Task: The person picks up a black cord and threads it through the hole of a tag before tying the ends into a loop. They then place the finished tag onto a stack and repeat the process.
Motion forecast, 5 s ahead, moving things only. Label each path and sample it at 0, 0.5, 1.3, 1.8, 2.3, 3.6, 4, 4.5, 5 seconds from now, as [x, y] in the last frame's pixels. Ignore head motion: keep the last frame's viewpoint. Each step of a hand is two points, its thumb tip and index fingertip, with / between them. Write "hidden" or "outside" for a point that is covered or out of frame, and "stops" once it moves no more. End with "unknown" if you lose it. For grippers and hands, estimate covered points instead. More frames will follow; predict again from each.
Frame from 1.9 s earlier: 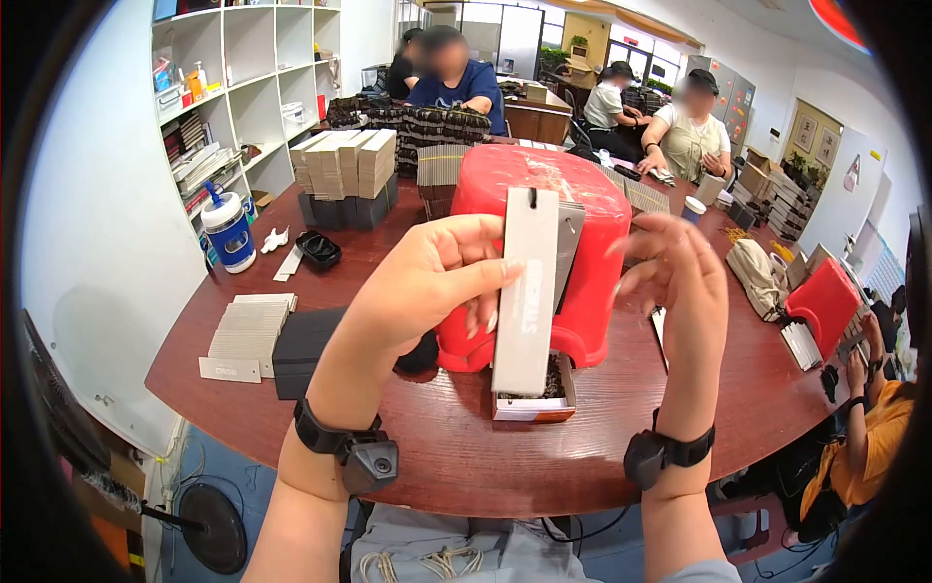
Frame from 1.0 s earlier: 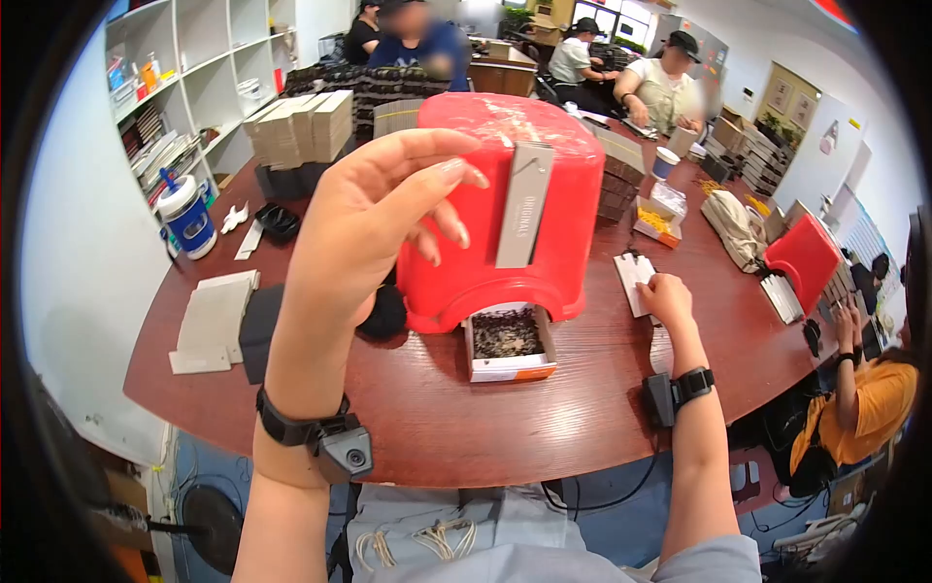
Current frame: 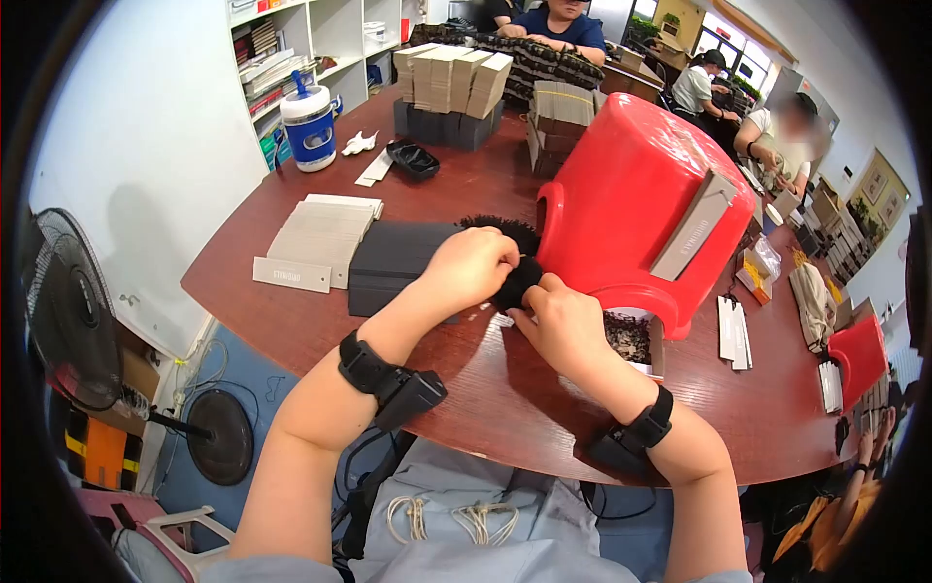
thin black cord: hidden [522, 298] [567, 392] [612, 321] [641, 278] [718, 263] [716, 236] [703, 250] [718, 254]
left hand: [506, 265]/[508, 262] [517, 292]/[526, 286] [558, 385]/[584, 427] [604, 260]/[615, 261] [634, 296]/[646, 290] [706, 273]/[715, 267] [709, 249]/[711, 247] [698, 256]/[701, 268] [715, 268]/[716, 272]
right hand: [519, 313]/[533, 307] [524, 309]/[535, 307] [590, 393]/[595, 386] [628, 399]/[635, 392] [652, 342]/[657, 336] [757, 255]/[747, 246] [732, 259]/[725, 235] [698, 281]/[708, 260] [740, 264]/[750, 257]

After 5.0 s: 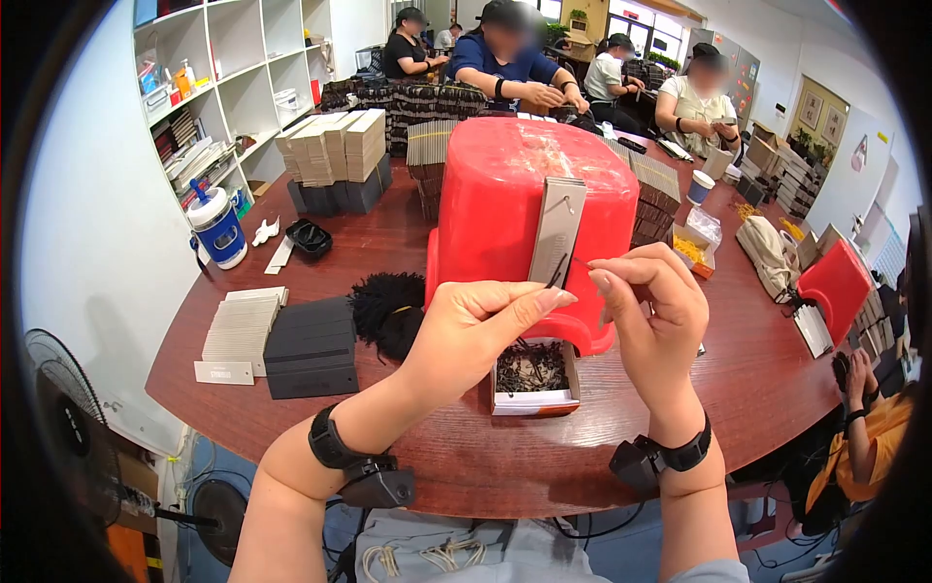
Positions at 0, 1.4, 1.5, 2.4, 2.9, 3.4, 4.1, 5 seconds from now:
thin black cord: [556, 278] [567, 297] [568, 298] [560, 299] [569, 300] [574, 304] [584, 326] [567, 349]
right hand: [594, 279]/[602, 269] [601, 287]/[614, 268] [599, 291]/[609, 271] [587, 321]/[589, 294] [588, 304]/[587, 293] [595, 297]/[592, 291] [603, 318]/[595, 304] [569, 307]/[571, 318]

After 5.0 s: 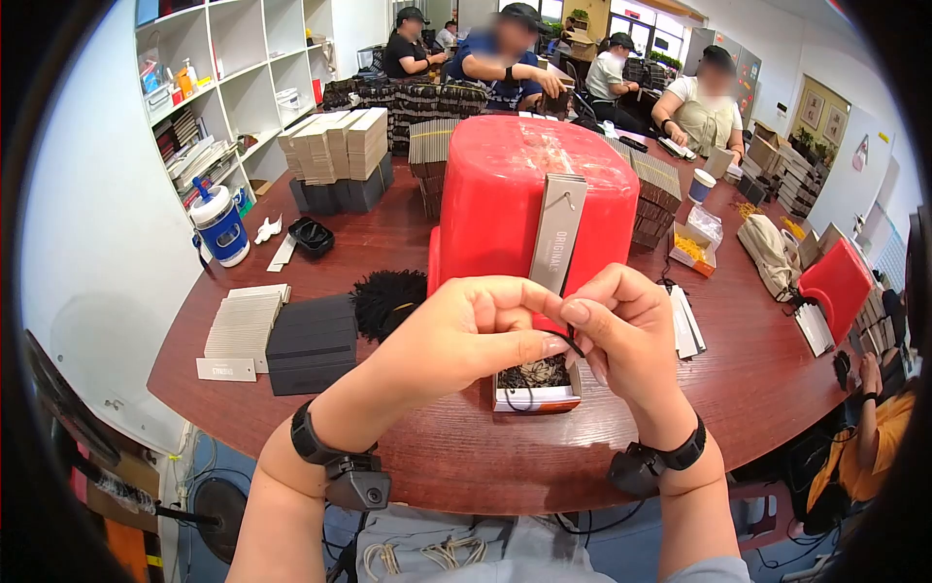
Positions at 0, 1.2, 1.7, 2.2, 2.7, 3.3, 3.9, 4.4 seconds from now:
thin black cord: [568, 343] [529, 357] [568, 301] [560, 306] [573, 303] [519, 344] [611, 255] [600, 286]
left hand: [558, 340]/[569, 315] [538, 294]/[560, 294] [542, 307]/[553, 290] [533, 313]/[539, 286] [533, 298]/[537, 292] [552, 348]/[555, 334] [553, 257]/[523, 246] [546, 254]/[515, 252]
right hand: [570, 300]/[572, 312] [572, 304]/[571, 285] [582, 297]/[562, 293] [574, 308]/[568, 305] [607, 309]/[617, 324] [544, 367]/[520, 310] [638, 260]/[630, 277] [576, 287]/[593, 268]

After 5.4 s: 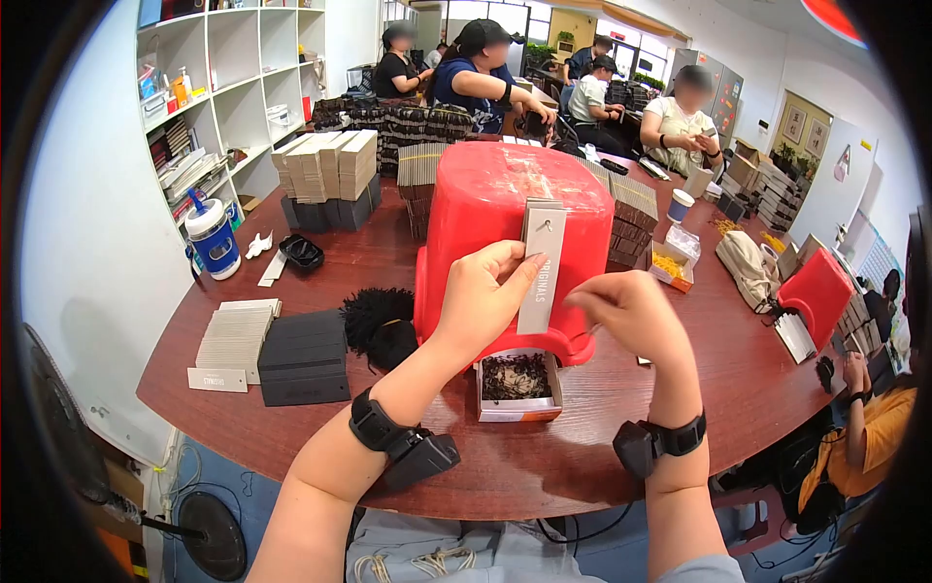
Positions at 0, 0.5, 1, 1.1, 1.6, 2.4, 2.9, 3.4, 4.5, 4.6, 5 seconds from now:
grey ORIGINALS paper hang tag: [540, 271] [538, 262] [536, 262] [535, 267] [533, 281] [525, 311] [520, 334] [518, 388] [687, 304] [659, 317] [657, 335]
thin black cord: [566, 251] [560, 223] [558, 233] [556, 245] [564, 270] [570, 286] [578, 287] [585, 308] [708, 259] [687, 273] [644, 302]
left hand: [541, 257]/[542, 260] [535, 258]/[533, 255] [531, 261]/[528, 249] [527, 268]/[526, 244] [520, 281]/[536, 232] [505, 312]/[525, 284] [501, 333]/[522, 298] [507, 383]/[526, 348] [568, 359]/[563, 334] [539, 360]/[538, 340] [437, 330]/[437, 321]
right hand: [578, 301]/[577, 300] [571, 142]/[558, 146] [575, 258]/[583, 251] [553, 272]/[562, 262] [582, 242]/[551, 235] [557, 240]/[547, 249] [697, 249]/[687, 253] [651, 264]/[647, 241] [692, 317]/[687, 326] [667, 326]/[671, 331] [666, 344]/[677, 339]

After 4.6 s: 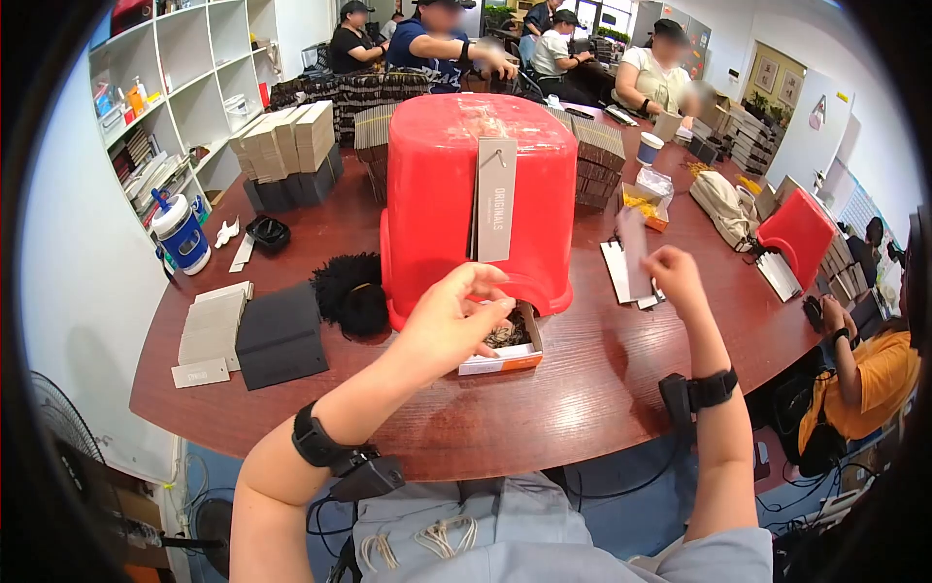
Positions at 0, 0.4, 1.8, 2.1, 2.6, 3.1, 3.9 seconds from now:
grey ORIGINALS paper hang tag: [635, 255] [636, 274] stops
thin black cord: [659, 208] [618, 242] hidden hidden hidden hidden hidden
thin black cord: hidden hidden [367, 319] [370, 358] [393, 362] [426, 301] [461, 280]
left hand: [508, 301]/[506, 281] [400, 282]/[400, 274] [356, 324]/[368, 309] [357, 327]/[372, 308] [384, 340]/[415, 361] [416, 263]/[435, 261] [459, 291]/[470, 281]
right hand: [644, 262]/[649, 268] [646, 283]/[656, 278] [378, 332]/[383, 324] [380, 358]/[384, 350] [406, 379]/[414, 369] [468, 391]/[477, 385] [499, 327]/[503, 318]

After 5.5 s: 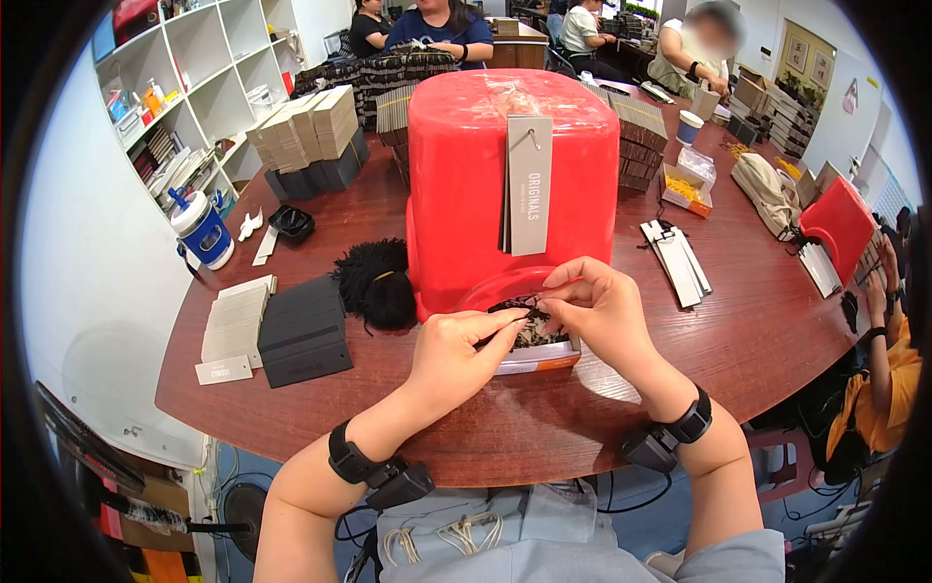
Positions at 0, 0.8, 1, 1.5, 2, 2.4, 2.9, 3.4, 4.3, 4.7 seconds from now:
thin black cord: [527, 309] [509, 297] [518, 305] [522, 347] [522, 346] [522, 345] [518, 319] [530, 321] [518, 329] [517, 373]
left hand: [513, 323]/[519, 308] [506, 302]/[520, 295] [513, 315]/[528, 308] [530, 338]/[546, 348] [526, 338]/[540, 354] [530, 339]/[545, 346] [516, 337]/[517, 331] [511, 336]/[511, 330] [522, 340]/[529, 323] [529, 339]/[538, 337]
right hand: [546, 303]/[551, 286] [545, 299]/[537, 279] [548, 299]/[538, 293] [550, 327]/[542, 316] [550, 326]/[541, 319] [554, 302]/[560, 262] [546, 308]/[553, 300] [560, 276]/[573, 268] [541, 322]/[567, 295] [542, 316]/[570, 295]

